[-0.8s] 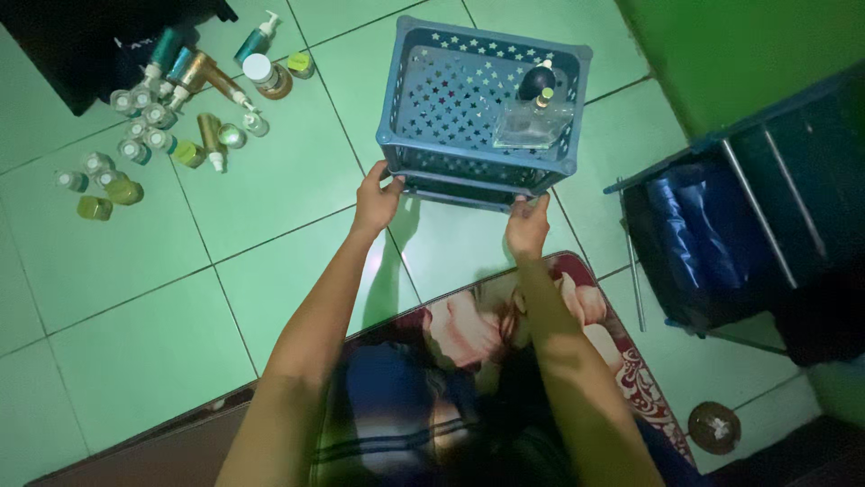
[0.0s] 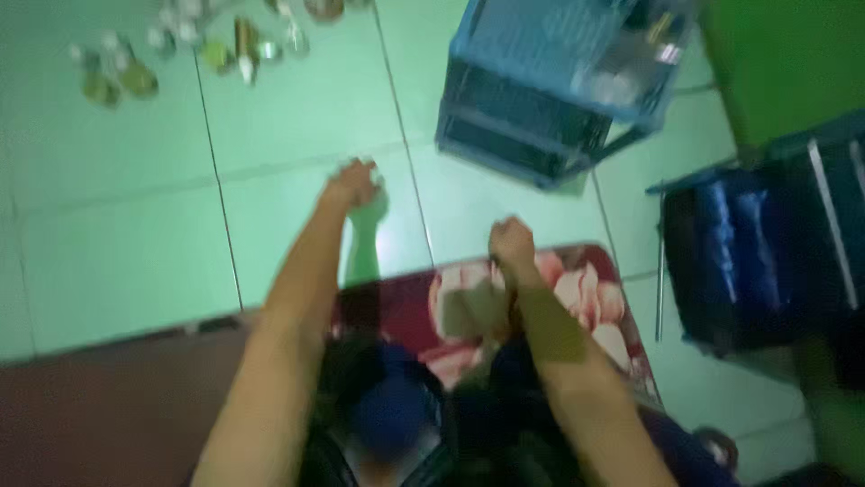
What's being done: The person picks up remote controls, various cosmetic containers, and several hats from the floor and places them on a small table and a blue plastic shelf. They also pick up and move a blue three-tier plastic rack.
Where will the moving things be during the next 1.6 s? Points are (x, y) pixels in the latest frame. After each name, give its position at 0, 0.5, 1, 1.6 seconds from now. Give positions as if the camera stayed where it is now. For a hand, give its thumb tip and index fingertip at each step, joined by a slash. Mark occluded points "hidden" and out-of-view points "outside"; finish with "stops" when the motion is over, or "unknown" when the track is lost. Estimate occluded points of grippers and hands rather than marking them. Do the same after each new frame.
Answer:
right hand: (497, 223)/(504, 229) (390, 170)/(405, 153) (530, 65)/(544, 51) (536, 169)/(548, 173)

